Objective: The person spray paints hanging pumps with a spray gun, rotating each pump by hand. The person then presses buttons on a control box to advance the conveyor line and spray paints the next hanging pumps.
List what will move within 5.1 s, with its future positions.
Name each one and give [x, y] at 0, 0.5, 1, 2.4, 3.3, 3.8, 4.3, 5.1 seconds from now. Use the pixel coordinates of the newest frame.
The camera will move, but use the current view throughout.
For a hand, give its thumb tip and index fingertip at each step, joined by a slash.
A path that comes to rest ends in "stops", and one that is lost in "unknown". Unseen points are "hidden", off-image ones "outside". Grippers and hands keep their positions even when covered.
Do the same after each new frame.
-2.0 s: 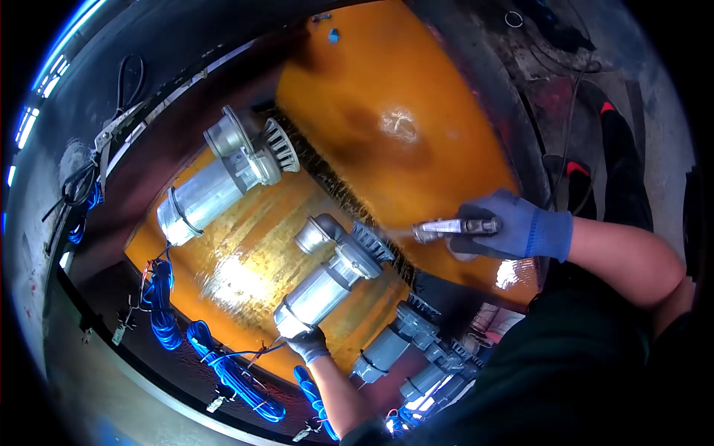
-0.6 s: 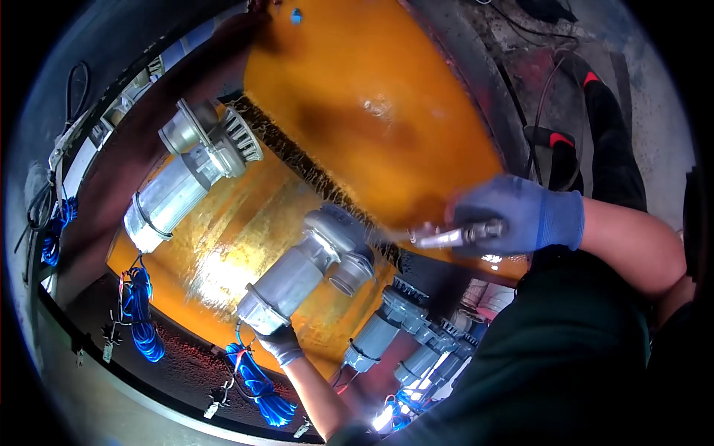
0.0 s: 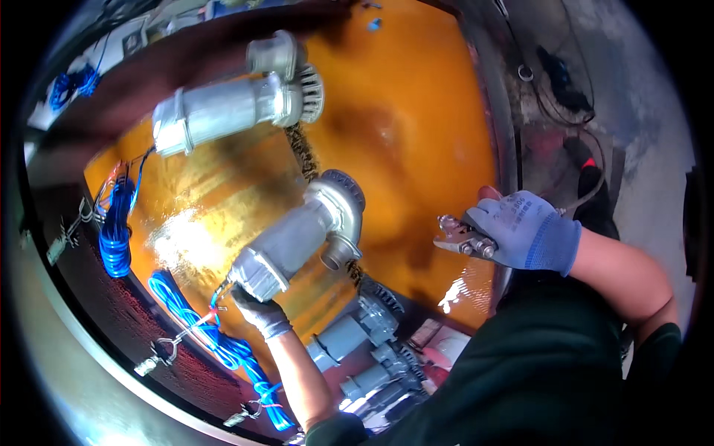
metal spray gun: [464, 237] [457, 213] [458, 248] [374, 259] [336, 259] [369, 223] [370, 274] [390, 240]
grey submersible pump: [299, 236] [305, 238] [303, 235] [299, 239] [303, 230] [306, 226] [257, 333] [249, 336]
coiled blue power cable: [203, 326] [181, 320] [181, 317] [174, 306] [198, 313] [196, 304] [182, 433] [185, 435]
left hand: [232, 289]/[235, 271] [248, 273]/[242, 266] [252, 280]/[242, 269] [262, 266]/[250, 271] [253, 253]/[255, 243] [252, 250]/[253, 240] [238, 338]/[223, 326] [206, 362]/[183, 362]
right hand: [480, 244]/[480, 224] [456, 239]/[461, 222] [461, 257]/[472, 239] [381, 274]/[387, 246] [345, 274]/[345, 247] [378, 246]/[390, 221] [383, 293]/[386, 269] [398, 265]/[414, 240]

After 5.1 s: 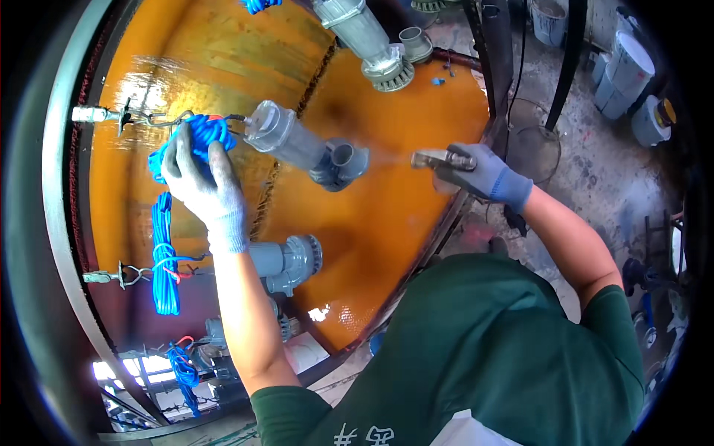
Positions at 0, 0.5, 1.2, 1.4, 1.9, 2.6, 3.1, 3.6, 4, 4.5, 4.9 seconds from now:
metal spray gun: [443, 161] [436, 175] [399, 192] [381, 165] [324, 165] [328, 158] [409, 150] [404, 140] [405, 151] [407, 184] [409, 191]
grey submersible pump: [303, 147] [310, 140] [309, 146] [308, 144] [286, 149] [274, 158] [297, 151] [309, 138] [308, 144] [303, 166] [311, 160]
coiled blue power cable: [196, 143] [177, 161] [174, 146] [174, 146] [174, 155] [174, 159] [175, 153] [178, 137] [182, 116] [193, 78] [203, 68]
left hand: [213, 143]/[186, 124] [183, 196]/[156, 190] [174, 197]/[153, 200] [179, 197]/[155, 197] [196, 194]/[167, 192] [208, 186]/[178, 185] [197, 190]/[172, 194] [195, 184]/[170, 189] [192, 176]/[164, 179] [188, 88]/[159, 73] [193, 82]/[183, 74]
right hand: [442, 174]/[449, 171] [433, 187]/[444, 185] [402, 201]/[414, 193] [383, 178]/[394, 169] [326, 176]/[341, 156] [333, 173]/[343, 149] [412, 159]/[420, 153] [402, 158]/[417, 148] [405, 165]/[417, 158] [415, 198]/[422, 192] [415, 202]/[426, 190]

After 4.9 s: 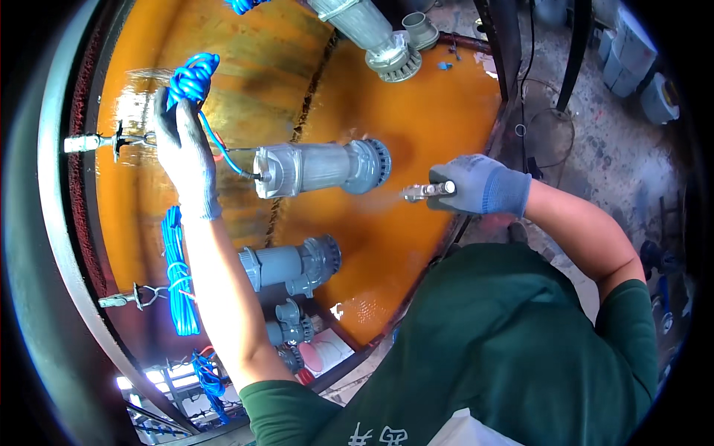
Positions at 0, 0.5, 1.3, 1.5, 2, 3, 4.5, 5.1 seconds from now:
metal spray gun: [428, 192] [425, 139] [353, 149] [346, 139] [345, 88] [431, 138] [489, 149] [478, 174]
grey submersible pump: [321, 168] [322, 151] [297, 179] [279, 191] [286, 173] [304, 152] [321, 142] [320, 142]
coiled blue power cable: [192, 83] [186, 114] [181, 140] [179, 148] [188, 140] [177, 190] [176, 161] [177, 171]
left hand: [182, 100]/[171, 91] [171, 166]/[163, 157] [181, 195]/[162, 192] [186, 194]/[165, 188] [169, 216]/[162, 204] [179, 217]/[162, 205] [178, 219]/[167, 215] [190, 210]/[167, 204]
right hand: [436, 204]/[446, 189] [424, 152]/[436, 150] [366, 151]/[368, 135] [354, 146]/[363, 130] [347, 101]/[353, 92] [442, 154]/[452, 152] [488, 161]/[487, 152] [481, 191]/[478, 183]

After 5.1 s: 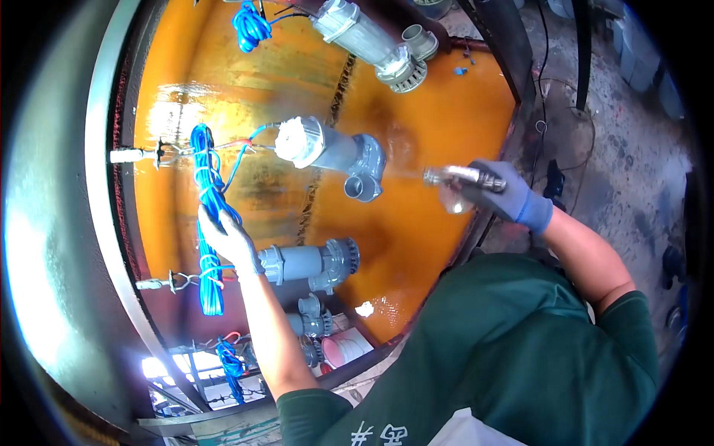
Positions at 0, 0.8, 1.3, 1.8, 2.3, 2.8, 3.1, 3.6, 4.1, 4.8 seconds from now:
metal spray gun: [462, 178] [476, 165] [464, 182] [467, 174] [480, 168] [468, 210] [467, 209] [479, 172] [474, 209] [469, 190]
grey submersible pump: [331, 153] [337, 149] [336, 154] [333, 152] [334, 162] [332, 168] [328, 168] [323, 171] [345, 163] [340, 164]
coiled blue power cable: [210, 178] [208, 175] [208, 179] [204, 165] [202, 146] [199, 142] [196, 143] [191, 148] [215, 106] [215, 100]
left hand: [221, 210]/[201, 205] [221, 211]/[199, 208] [218, 215]/[198, 212] [214, 212]/[197, 209] [208, 193]/[204, 193] [202, 190]/[199, 185] [202, 190]/[198, 186] [189, 199]/[176, 190] [211, 118]/[191, 106] [215, 92]/[212, 86]
right hand: [464, 194]/[463, 186] [469, 182]/[474, 181] [460, 195]/[467, 193] [465, 184]/[470, 181] [474, 191]/[478, 183] [475, 224]/[477, 211] [470, 219]/[476, 210] [477, 185]/[479, 180] [482, 222]/[482, 210] [471, 203]/[476, 199]

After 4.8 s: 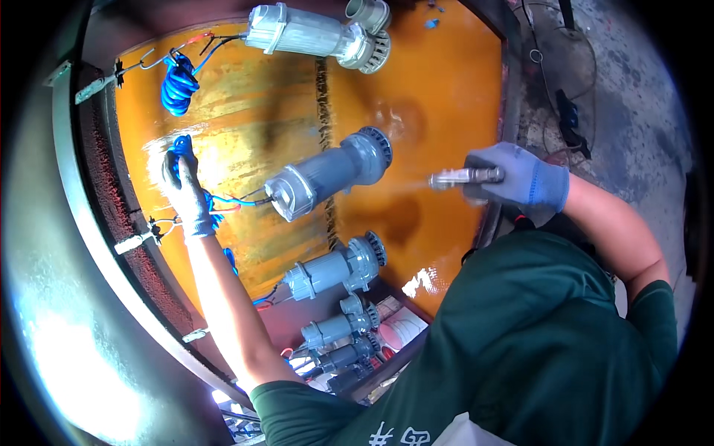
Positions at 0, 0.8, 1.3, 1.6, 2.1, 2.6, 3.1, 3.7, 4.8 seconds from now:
metal spray gun: [465, 177] [436, 184] [448, 225] [452, 209] [457, 175] [460, 190] [446, 159] [419, 160] [434, 192]
coiled blue power cable: [183, 162] [185, 181] [186, 192] [188, 196] [190, 201] [193, 206] [198, 206] stops
left hand: [178, 157]/[176, 149] [181, 204]/[171, 187] [183, 220]/[174, 201] [188, 228]/[179, 210] [197, 245]/[186, 225] [202, 276]/[190, 264] [207, 281]/[199, 272] [209, 283]/[208, 276] [211, 277]/[210, 274]
right hand: [470, 193]/[477, 184] [436, 205]/[445, 186] [458, 238]/[463, 219] [458, 224]/[464, 207] [456, 194]/[465, 186] [468, 198]/[473, 189] [449, 175]/[455, 166] [419, 185]/[431, 169] [437, 211]/[446, 186]

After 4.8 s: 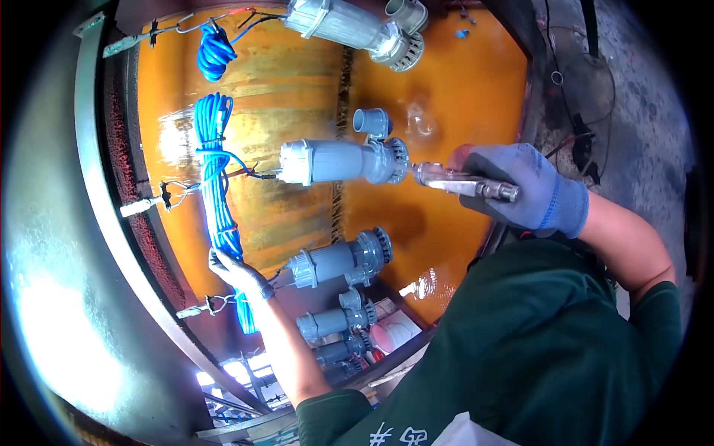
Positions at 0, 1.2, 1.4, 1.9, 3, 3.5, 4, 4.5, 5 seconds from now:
metal spray gun: [463, 183] [470, 173] [481, 176] [469, 174] [465, 176] [413, 112] [422, 123] [425, 139] [331, 153]
grey submersible pump: [341, 161] [344, 153] [348, 148] [344, 149] [332, 155] [310, 160] [321, 161] [339, 167] [336, 175]
coiled blue power cable: [216, 176] [217, 184] [218, 171] [217, 166] [193, 212] [154, 278] [174, 249] [183, 226] [174, 232]
left hand: [216, 251]/[214, 248] [206, 219]/[214, 207] [222, 206]/[219, 207] [211, 213]/[210, 203] [223, 244]/[212, 234] [246, 236]/[231, 229] [243, 236]/[226, 229] [236, 230]/[223, 227] [425, 268]/[426, 264]
right hand: [465, 201]/[475, 179] [473, 190]/[483, 176] [485, 191]/[493, 178] [472, 190]/[479, 183] [475, 194]/[475, 180] [423, 139]/[429, 120] [427, 146]/[429, 129] [432, 148]/[430, 117] [352, 176]/[356, 153]

